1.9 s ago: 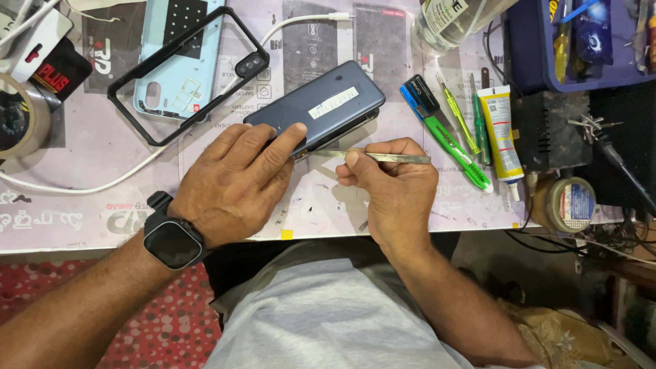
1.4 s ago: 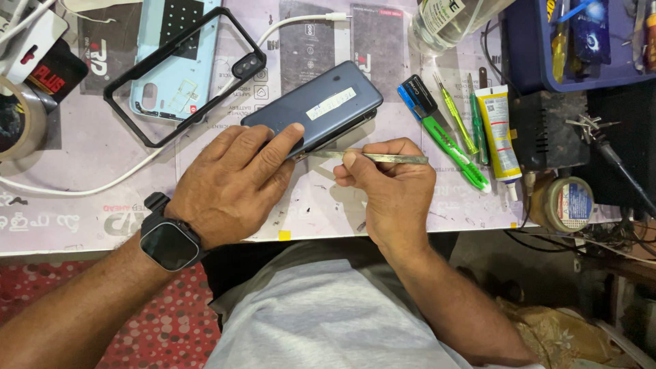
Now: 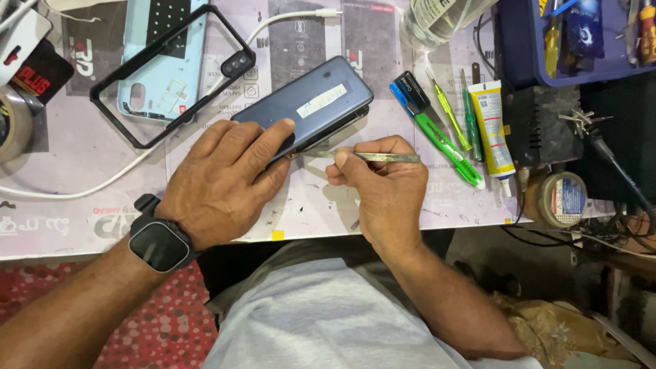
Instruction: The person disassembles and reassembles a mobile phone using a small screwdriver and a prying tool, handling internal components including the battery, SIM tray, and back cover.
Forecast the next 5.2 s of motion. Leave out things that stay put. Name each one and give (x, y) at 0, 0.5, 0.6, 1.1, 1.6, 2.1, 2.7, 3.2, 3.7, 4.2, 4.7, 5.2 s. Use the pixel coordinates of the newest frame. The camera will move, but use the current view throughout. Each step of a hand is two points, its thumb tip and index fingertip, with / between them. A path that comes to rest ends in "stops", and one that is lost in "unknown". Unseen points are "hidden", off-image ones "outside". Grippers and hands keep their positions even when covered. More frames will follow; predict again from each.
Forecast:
dark blue-grey smartphone with white sticker: (303, 108) (301, 109) (301, 108) (301, 107) (300, 106) (298, 105) (298, 109) (304, 117) (291, 115) (293, 110) (302, 108) (305, 119)
metal tweezers: (360, 156) (364, 157) (364, 156) (363, 157) (368, 155) (400, 163) (432, 166) (426, 157) (419, 160) (410, 163) stops
left hand: (273, 181)/(282, 158) (275, 182)/(283, 159) (276, 182)/(282, 160) (275, 181)/(283, 158) (274, 177)/(281, 159) (269, 185)/(280, 167) (272, 172)/(276, 141) (273, 177)/(254, 113) (275, 178)/(248, 97) (273, 167)/(230, 77) (265, 156)/(230, 90) (268, 170)/(258, 123)
right hand: (345, 152)/(356, 150) (353, 153)/(362, 149) (352, 153)/(363, 148) (351, 154)/(362, 150) (353, 152)/(365, 149) (384, 164)/(409, 157) (425, 171)/(441, 162) (423, 182)/(437, 151) (344, 148)/(307, 77) (338, 116)/(287, 77) (347, 127)/(304, 72) (346, 136)/(301, 74)

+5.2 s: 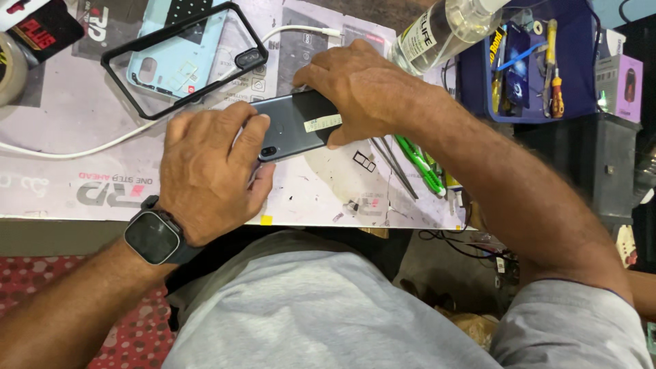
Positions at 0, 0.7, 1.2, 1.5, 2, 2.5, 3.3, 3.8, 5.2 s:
dark blue-grey smartphone with white sticker: (304, 123) (308, 128) (306, 101) (306, 65) (313, 75) (312, 78) (367, 98) (364, 104) (360, 107)
left hand: (266, 167)/(266, 119) (265, 162)/(252, 91) (218, 101)/(179, 39) (262, 35)/(304, 17) (316, 68)/(342, 30) (316, 71)/(338, 30) (331, 108)/(334, 72) (329, 112)/(335, 78) (323, 116)/(329, 79)
right hand: (336, 144)/(301, 83) (337, 144)/(314, 96) (323, 112)/(315, 99) (330, 73)/(316, 67) (336, 92)/(328, 85) (336, 106)/(329, 104) (395, 118)/(414, 100) (390, 122)/(409, 103) (386, 127)/(406, 110)

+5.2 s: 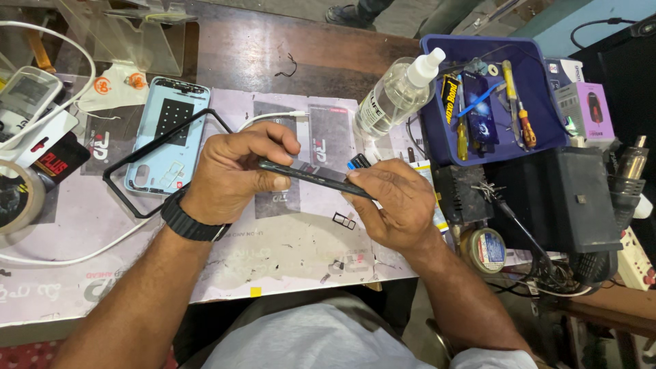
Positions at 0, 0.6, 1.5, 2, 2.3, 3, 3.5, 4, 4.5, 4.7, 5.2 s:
dark blue-grey smartphone with white sticker: (316, 178) (315, 176) (312, 182) (315, 185) (314, 186) (318, 180) (321, 162) (250, 130) (289, 154) (290, 156) (301, 158)
left hand: (287, 189)/(286, 160) (286, 191)/(282, 164) (306, 189)/(300, 181) (307, 192)/(301, 183) (306, 192)/(301, 185) (299, 189)/(293, 176) (284, 184)/(265, 113) (137, 112)/(178, 86) (256, 142)/(255, 127) (256, 151)/(253, 133) (267, 152)/(263, 136)
right hand: (345, 190)/(354, 175) (342, 189)/(353, 175) (327, 191)/(329, 175) (327, 196)/(332, 176) (326, 195)/(331, 177) (347, 190)/(354, 174) (353, 173)/(360, 159) (307, 141)/(306, 136) (326, 161)/(324, 152) (325, 163)/(325, 152) (342, 177)/(346, 159)

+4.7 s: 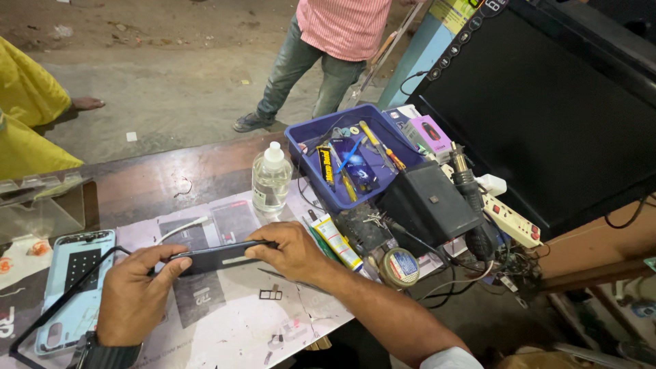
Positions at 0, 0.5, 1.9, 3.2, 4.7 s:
dark blue-grey smartphone with white sticker: (217, 257) (229, 255) (195, 226) (242, 258) (214, 274)
left hand: (186, 263)/(181, 248) (194, 261)/(188, 248) (178, 252)/(138, 199) (225, 267)/(216, 261) (200, 284)/(195, 268)
right hand: (248, 252)/(247, 243) (272, 259)/(272, 242) (254, 225)/(251, 216) (267, 259)/(275, 250) (242, 277)/(239, 267)

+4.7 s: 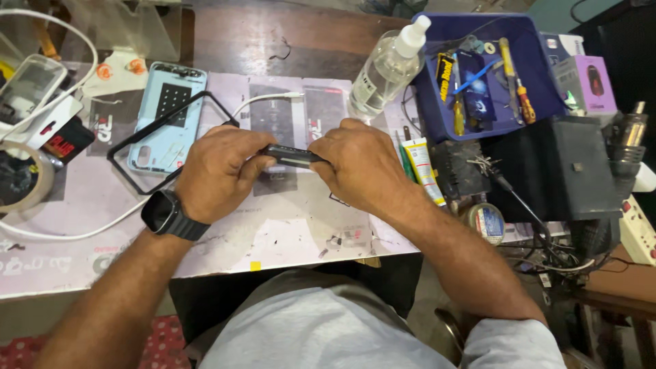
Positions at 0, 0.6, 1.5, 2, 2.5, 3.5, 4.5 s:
dark blue-grey smartphone with white sticker: (288, 155) (281, 164) (299, 170) (300, 178) (299, 179) (316, 177) (310, 179)
left hand: (271, 160)/(270, 142) (276, 174)/(270, 156) (274, 177)/(267, 165) (294, 186)/(290, 172) (297, 188)/(293, 175) (297, 187)/(291, 178) (298, 190)/(293, 181)
right hand: (317, 168)/(316, 155) (298, 175)/(306, 160) (326, 180)/(333, 164) (313, 189)/(316, 166) (305, 185)/(313, 173) (344, 180)/(350, 168) (322, 189)/(332, 175)

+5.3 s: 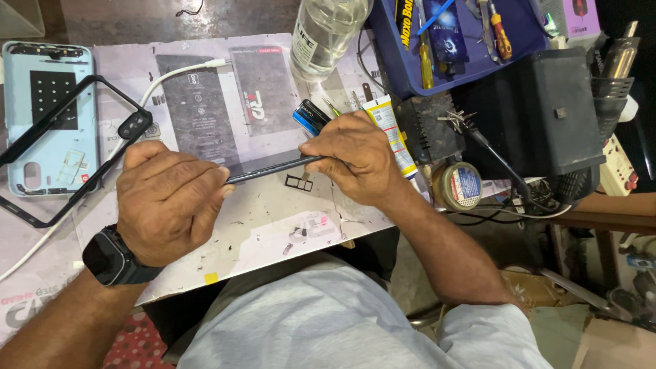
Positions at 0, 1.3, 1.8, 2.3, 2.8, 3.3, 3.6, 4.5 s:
dark blue-grey smartphone with white sticker: (266, 167) (242, 174) (234, 176) (236, 174) (259, 172) (259, 187) (250, 178) (200, 185)
left hand: (229, 186)/(222, 178) (232, 189)/(226, 180) (209, 191)/(197, 186) (212, 190)/(204, 184) (221, 200)/(210, 186) (225, 203)/(221, 186) (233, 203)/(217, 184) (197, 201)/(183, 177)
right hand: (306, 170)/(307, 148) (260, 184)/(264, 165) (271, 178)/(274, 159) (268, 181)/(272, 160) (313, 170)/(308, 152) (300, 193)/(301, 171) (287, 180)/(294, 165) (224, 211)/(231, 180)

